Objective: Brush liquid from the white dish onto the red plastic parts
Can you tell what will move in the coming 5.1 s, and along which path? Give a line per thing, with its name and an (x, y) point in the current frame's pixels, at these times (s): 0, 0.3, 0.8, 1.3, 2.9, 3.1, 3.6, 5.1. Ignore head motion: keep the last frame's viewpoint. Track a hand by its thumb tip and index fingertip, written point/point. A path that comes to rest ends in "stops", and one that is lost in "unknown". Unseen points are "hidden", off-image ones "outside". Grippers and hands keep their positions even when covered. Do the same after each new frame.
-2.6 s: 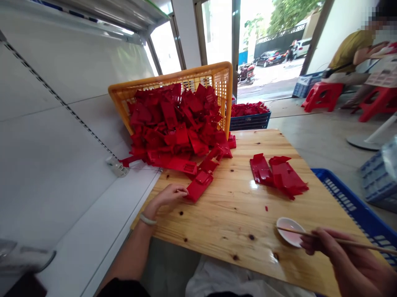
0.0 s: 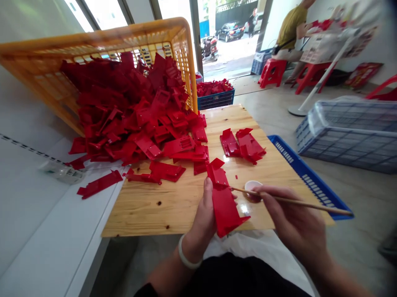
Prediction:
thin wooden brush: (288, 200) (274, 205) (267, 204) (279, 190) hidden (319, 194) (284, 189) (291, 188)
red plastic part: (226, 200) (226, 201) (225, 199) (227, 201) (295, 158) (295, 158) hidden hidden
red plastic part: (179, 146) (179, 146) (179, 146) (179, 146) (179, 146) (178, 148) (177, 167) (204, 178)
left hand: (207, 175)/(231, 190) (210, 176)/(223, 181) (211, 174)/(226, 180) (212, 176)/(227, 185) (197, 151)/(197, 147) (190, 153)/(188, 154) (174, 161)/(161, 152) (194, 169)/(206, 169)
right hand: (262, 196)/(258, 189) (247, 198)/(242, 193) (245, 199)/(238, 193) (256, 187)/(253, 187) unknown

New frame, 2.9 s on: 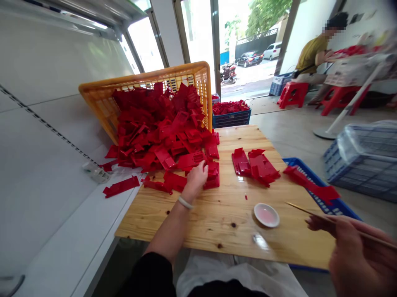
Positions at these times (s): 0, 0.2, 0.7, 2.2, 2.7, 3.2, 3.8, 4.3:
thin wooden brush: hidden (332, 225) (298, 216) (305, 216) (294, 213) (288, 220) (294, 214) (278, 208)
red plastic part: (190, 160) (192, 161) (189, 178) (211, 190) (223, 201) (217, 198) (219, 197) (223, 201)
left hand: (209, 165)/(209, 162) (202, 167)/(200, 168) (187, 172)/(176, 163) (204, 182)/(216, 184) (214, 195)/(232, 200) (223, 201)/(230, 197) (219, 198)/(231, 199) (209, 194)/(234, 205)

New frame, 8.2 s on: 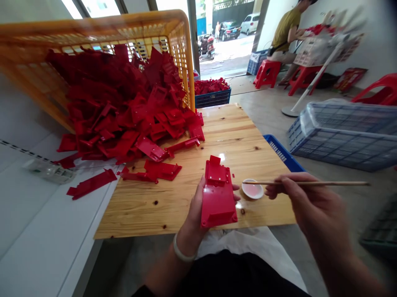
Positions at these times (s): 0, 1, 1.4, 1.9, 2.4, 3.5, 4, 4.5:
thin wooden brush: (304, 183) (281, 190) (281, 192) (275, 196) (278, 201) (272, 203) (321, 197) (321, 200)
red plastic part: (218, 195) (225, 202) (226, 202) (228, 201) (228, 200) (226, 198) (229, 170) (248, 149)
left hand: (204, 175)/(232, 182) (209, 177)/(238, 191) (209, 178)/(231, 190) (210, 178)/(228, 184) (212, 176)/(233, 192) (213, 176)/(235, 186) (226, 157)/(235, 162) (202, 137)/(198, 134)
right hand: (281, 180)/(276, 179) (258, 186)/(254, 187) (258, 188)/(254, 189) (247, 194)/(243, 192) (248, 196)/(242, 191) (253, 198)/(244, 195) (287, 190)/(284, 184) (292, 195)/(289, 190)

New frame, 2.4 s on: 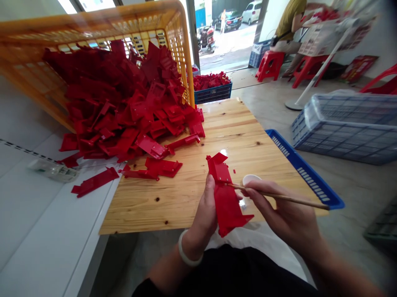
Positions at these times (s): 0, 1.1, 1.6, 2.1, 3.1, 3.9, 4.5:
thin wooden brush: (277, 196) (272, 198) (323, 191) (323, 194) (281, 181) (297, 176) (285, 179)
red plastic part: (227, 196) (226, 193) (228, 166) (248, 144) stops
red plastic part: (184, 142) (184, 142) (184, 142) (177, 147) (216, 175) (225, 192) (228, 195)
left hand: (211, 172)/(233, 188) (213, 172)/(235, 182) (226, 153)/(235, 158) (202, 134)/(197, 130) (203, 162)/(223, 163) (208, 168)/(239, 183) (211, 170)/(236, 183)
right hand: (248, 192)/(242, 186) (253, 194)/(243, 190) (288, 185)/(285, 179) (294, 189)/(291, 185) (272, 184)/(269, 187) (281, 174)/(274, 174) (262, 176)/(261, 176)

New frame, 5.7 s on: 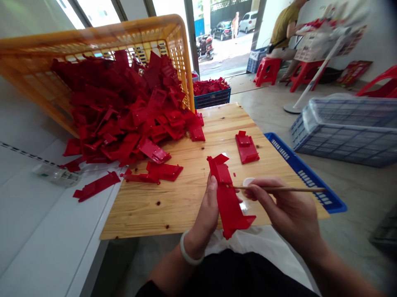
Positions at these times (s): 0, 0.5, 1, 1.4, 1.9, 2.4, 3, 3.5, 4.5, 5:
thin wooden brush: (276, 188) (275, 195) (280, 195) (285, 190) (320, 196) (288, 191) (291, 190) (278, 181) (285, 181) (289, 189)
red plastic part: (229, 198) (228, 197) (234, 194) (254, 189) (239, 141) (235, 142) stops
red plastic part: (165, 172) (165, 172) (165, 172) (165, 172) (165, 172) (170, 173) (212, 184) (197, 170) (215, 190) (232, 202)
left hand: (213, 174)/(228, 178) (211, 173)/(238, 189) (213, 173)/(239, 187) (222, 168)/(239, 177) (235, 132)/(233, 133) (172, 177)/(176, 169) (202, 191)/(208, 176) (201, 168)/(200, 162) (200, 170)/(219, 172) (215, 173)/(233, 176)
right hand: (252, 187)/(250, 186) (252, 192)/(246, 188) (255, 191)/(247, 188) (267, 188)/(262, 184) (297, 193)/(291, 188) (271, 191)/(268, 190) (275, 188)/(273, 187) (266, 182)/(266, 184) (274, 180)/(272, 182) (267, 183)/(265, 185)

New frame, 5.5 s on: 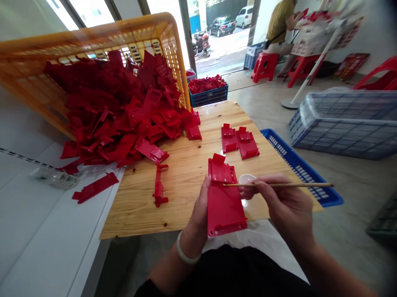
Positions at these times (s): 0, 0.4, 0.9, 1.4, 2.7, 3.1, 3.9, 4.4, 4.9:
thin wooden brush: (277, 185) (283, 189) (275, 196) (267, 200) hidden (287, 182) (275, 179) (277, 176) (295, 185)
red plastic part: (225, 198) (224, 197) (224, 196) (224, 194) (241, 138) stops
red plastic part: (160, 185) (160, 185) (160, 185) (160, 185) (154, 192) (172, 185) (202, 175) (207, 174) (220, 182)
left hand: (209, 174)/(227, 179) (205, 173)/(231, 187) (211, 170)/(225, 172) (210, 167)/(227, 177) (165, 171)/(154, 171) unknown
right hand: (256, 181)/(254, 183) (254, 186)/(252, 183) (246, 191)/(240, 188) (246, 192)/(239, 190) unknown

